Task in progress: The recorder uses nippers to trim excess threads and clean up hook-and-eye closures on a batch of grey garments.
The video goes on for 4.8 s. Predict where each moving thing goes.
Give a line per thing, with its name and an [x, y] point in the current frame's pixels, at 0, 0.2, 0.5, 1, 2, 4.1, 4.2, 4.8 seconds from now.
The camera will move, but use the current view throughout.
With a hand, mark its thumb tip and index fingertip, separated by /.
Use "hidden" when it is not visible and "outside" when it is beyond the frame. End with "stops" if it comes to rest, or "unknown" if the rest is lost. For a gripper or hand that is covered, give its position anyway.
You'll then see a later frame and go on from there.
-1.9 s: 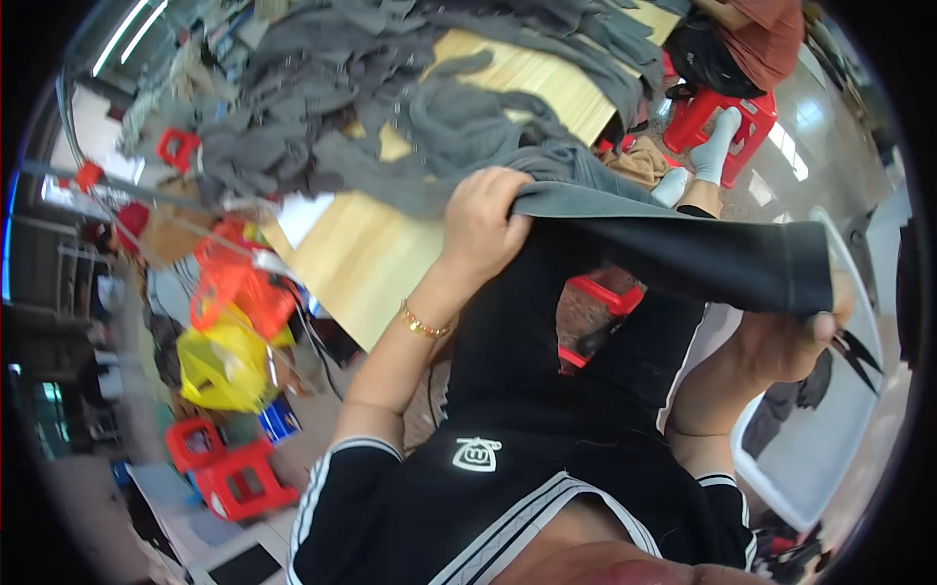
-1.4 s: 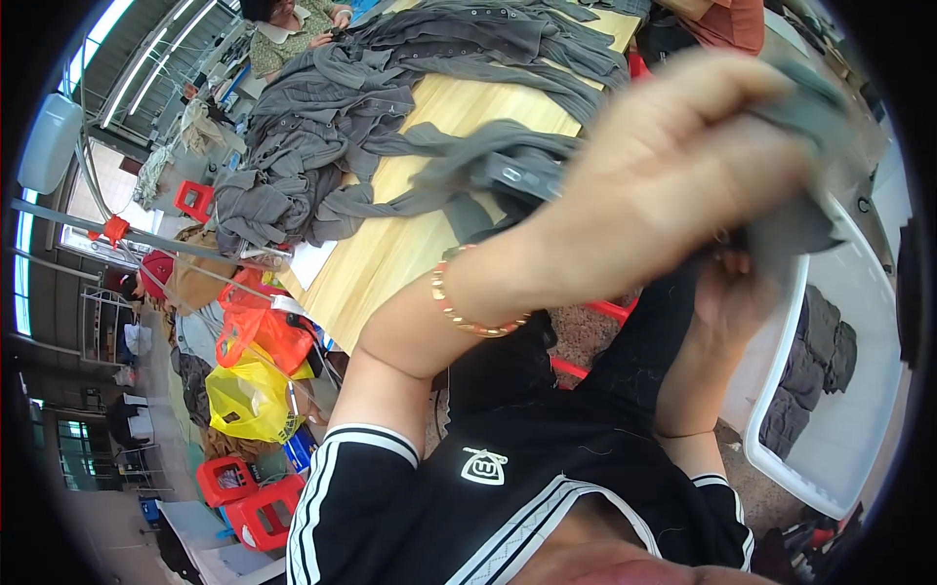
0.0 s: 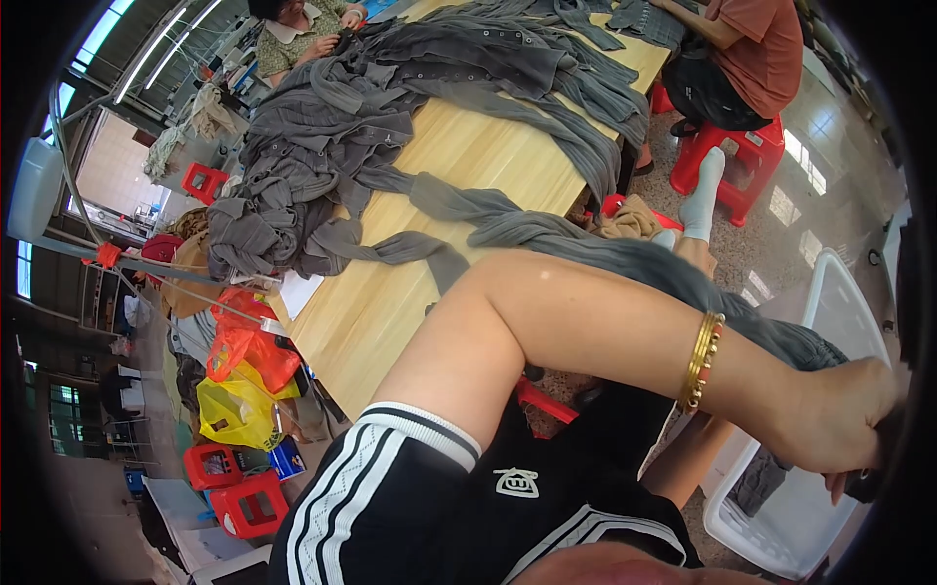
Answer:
grey ribbed garment: [644, 266] [701, 358] [700, 339] [452, 48] [511, 78] hidden hidden hidden
grey ribbed garment: [322, 139] [322, 139] [322, 139] [322, 139] [314, 168] [359, 332] [359, 328] [415, 284]
thread nippers: hidden hidden [760, 369] [735, 355] [718, 351] [621, 295] [621, 294] [635, 309]
left hand: [869, 454]/[864, 475] [883, 284]/[887, 293] [770, 241]/[777, 234] outside [334, 160]/[322, 152] [291, 274]/[318, 273] [325, 258]/[344, 258] [424, 236]/[422, 231]
right hand: [715, 162]/[721, 160] [764, 350]/[772, 330] [734, 361]/[761, 338] [713, 351]/[731, 323] [702, 348]/[696, 341] [590, 298]/[584, 279] [594, 298]/[588, 280] [605, 313]/[602, 297]

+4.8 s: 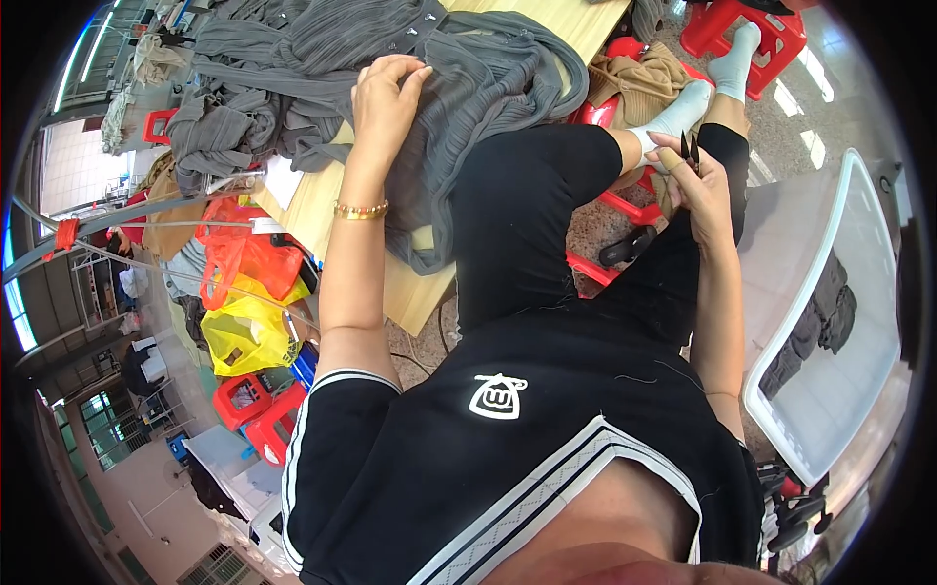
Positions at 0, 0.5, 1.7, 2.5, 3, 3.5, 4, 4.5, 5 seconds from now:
grey ribbed garment: [454, 102] [481, 155] [529, 95] [542, 160] [521, 157] [512, 156] [529, 158] [547, 141] [467, 118]
thread nippers: [690, 151] [655, 149] [779, 53] [701, 124] [704, 121] [703, 120] [708, 127] [735, 75] [771, 115]
left hand: [422, 71]/[417, 67] [502, 264]/[517, 245] outside [538, 194]/[520, 171] [470, 193]/[477, 186] [267, 273]/[286, 297] [466, 109]/[473, 98] [443, 145]/[448, 131] unknown
right hand: [659, 152]/[649, 135] [621, 152]/[610, 127] [751, 58]/[745, 43] [684, 143]/[679, 134] [684, 137]/[680, 132] [684, 136]/[679, 130] [685, 145]/[680, 135] [697, 86]/[693, 71] [708, 91]/[714, 76]

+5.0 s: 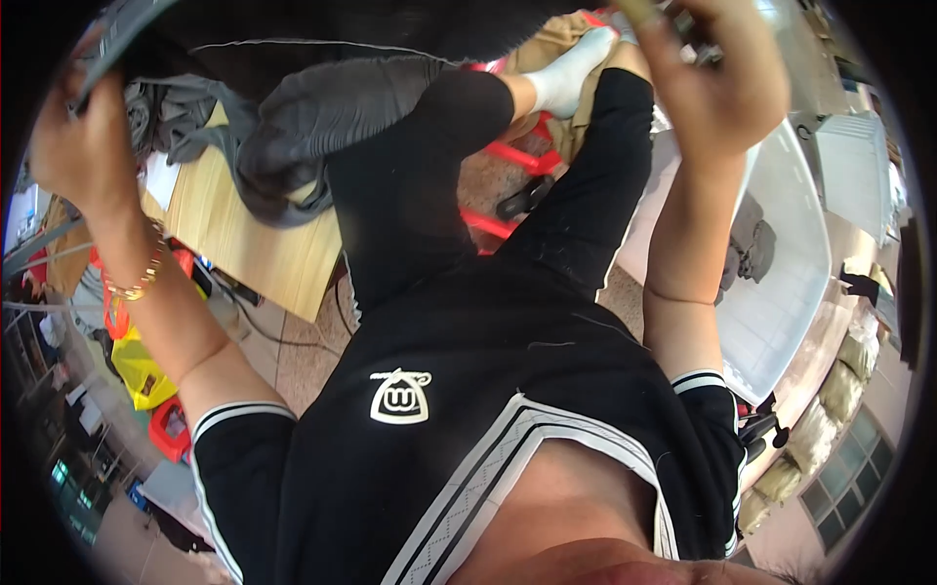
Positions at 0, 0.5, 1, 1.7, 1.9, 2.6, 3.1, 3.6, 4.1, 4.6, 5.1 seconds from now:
grey ribbed garment: [337, 73] [348, 123] [352, 122] [356, 109] [386, 111] [383, 109] [382, 100] [384, 99] stops
thread nippers: [691, 37] [517, 198] [525, 180] [499, 126] [521, 129] [516, 149] [517, 132] [524, 133] [518, 145] [499, 157] [483, 160]
right hand: [615, 15]/outside [502, 188]/[495, 172] [488, 179]/[486, 165] [466, 151]/[466, 148] [475, 151]/[484, 150] [474, 153]/[479, 150] [479, 149]/[487, 150] [485, 158]/[495, 154] [490, 159]/[489, 145] [497, 172]/[490, 127] [474, 164]/[467, 129]

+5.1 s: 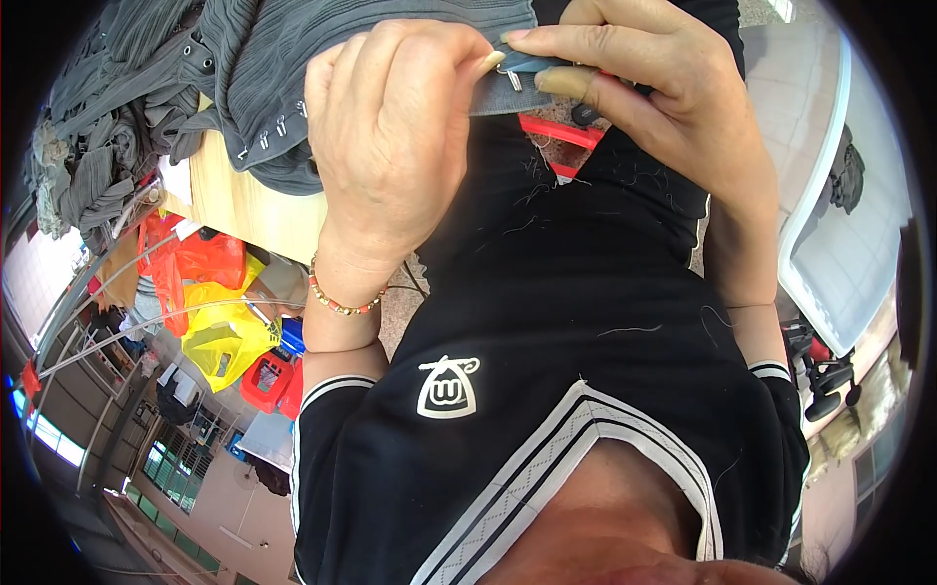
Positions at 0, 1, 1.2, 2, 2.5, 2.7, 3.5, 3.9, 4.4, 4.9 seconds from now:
grey ribbed garment: [381, 15] [367, 39] [367, 39] [367, 29] [370, 34] [375, 35] [388, 50] [389, 46] [350, 49] [342, 74]
thread nippers: [545, 61] [553, 45] [539, 46] [498, 59] [483, 64] [480, 63] [483, 66] [485, 64] [473, 71] [502, 48]
left hand: [479, 63]/[480, 45] [347, 79]/[326, 50] [275, 107]/[259, 81] [399, 79]/[391, 68] [386, 88]/[375, 72] [392, 88]/[391, 56] [389, 91]/[411, 57] [395, 89]/[399, 72] [408, 100]/[406, 86] [406, 126]/[401, 118]
right hand: [531, 69]/[505, 16] [559, 76]/[532, 18] [552, 82]/[520, 13] [507, 90]/[463, 23] [494, 91]/[455, 33] [496, 87]/[454, 35] [509, 93]/[444, 51] [505, 94]/[443, 49] [498, 97]/[435, 48] [511, 83]/[458, 25]

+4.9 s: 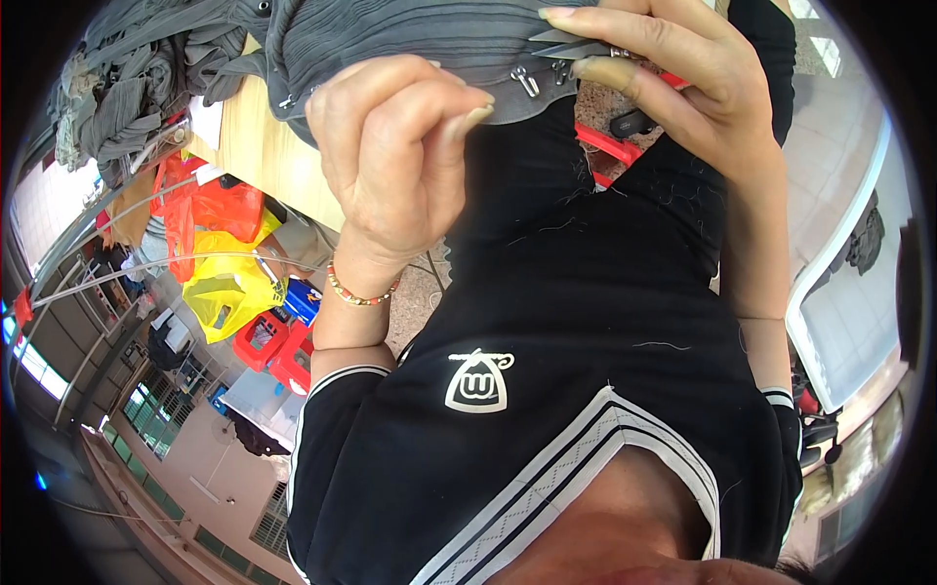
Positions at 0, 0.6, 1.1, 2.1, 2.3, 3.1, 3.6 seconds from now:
grey ribbed garment: [410, 32] [410, 32] [422, 40] [430, 36] [428, 40] [390, 59] [433, 60]
thread nippers: [583, 47] [524, 75] [495, 73] [528, 52] [514, 58] [493, 55] [657, 32]
left hand: [470, 104]/[471, 94] [441, 94]/[430, 83] [412, 80]/[416, 64] [439, 82]/[430, 56] [424, 79]/[421, 63] [426, 112]/[406, 103] [407, 97]/[411, 85]
right hand: [583, 83]/[546, 15] [541, 118]/[484, 41] [524, 106]/[478, 40] [549, 78]/[489, 26] [540, 83]/[473, 37] [513, 78]/[449, 23] [620, 45]/[623, 31]

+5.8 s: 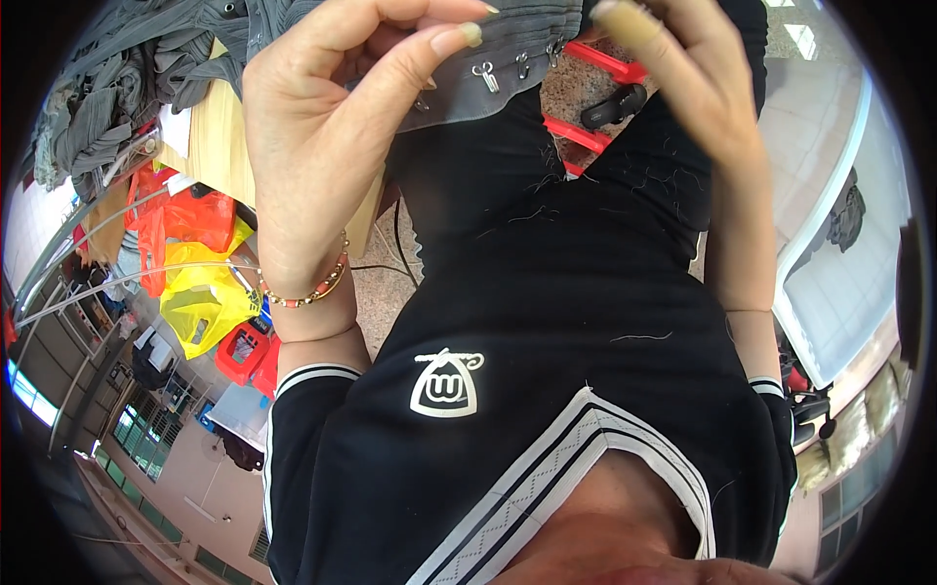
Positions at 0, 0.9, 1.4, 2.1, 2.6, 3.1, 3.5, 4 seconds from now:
grey ribbed garment: [461, 61] [458, 92] [412, 60] outside outside outside outside outside
thread nippers: hidden [507, 62] outside hidden hidden [555, 10] stops
left hand: [433, 34]/[444, 9] [469, 21]/outside [297, 40]/[297, 15] [457, 52]/outside [464, 17]/outside [472, 6]/outside outside outside
right hand: [659, 27]/outside [524, 88]/[494, 31] [529, 6]/outside outside outside [554, 26]/outside [549, 52]/outside [570, 46]/outside

